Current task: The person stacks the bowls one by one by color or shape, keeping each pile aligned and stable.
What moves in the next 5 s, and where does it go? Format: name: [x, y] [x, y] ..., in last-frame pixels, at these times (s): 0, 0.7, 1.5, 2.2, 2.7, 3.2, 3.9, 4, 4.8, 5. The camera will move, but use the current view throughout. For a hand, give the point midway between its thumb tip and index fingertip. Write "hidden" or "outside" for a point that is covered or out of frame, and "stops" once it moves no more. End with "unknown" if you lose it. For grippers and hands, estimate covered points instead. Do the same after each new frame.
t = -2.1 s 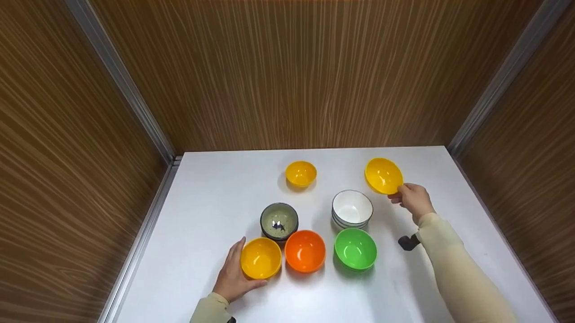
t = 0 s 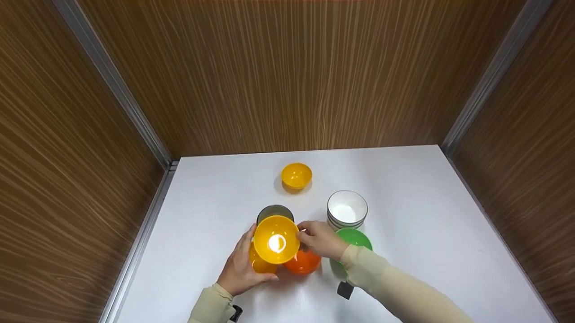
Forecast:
yellow plastic bowl: [276, 240] [267, 248] [256, 248] [251, 249] [254, 253] [257, 258] stops
left hand: [272, 247] [266, 250] [256, 249] [252, 249] [255, 252] [258, 257] stops
right hand: [299, 233] [289, 240] [279, 244] [279, 255] [280, 260] [278, 259] [279, 254] [280, 250] [302, 197] [305, 192]

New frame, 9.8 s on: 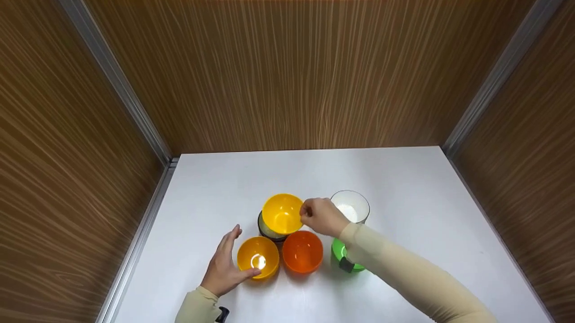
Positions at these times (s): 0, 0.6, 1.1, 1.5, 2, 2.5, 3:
yellow plastic bowl: [284, 214] [271, 240] [267, 246] [258, 254] stops
left hand: [255, 244] [264, 250] [263, 252] [256, 256] stops
right hand: [307, 215] [295, 238] [291, 244] [279, 243] [275, 254] stops

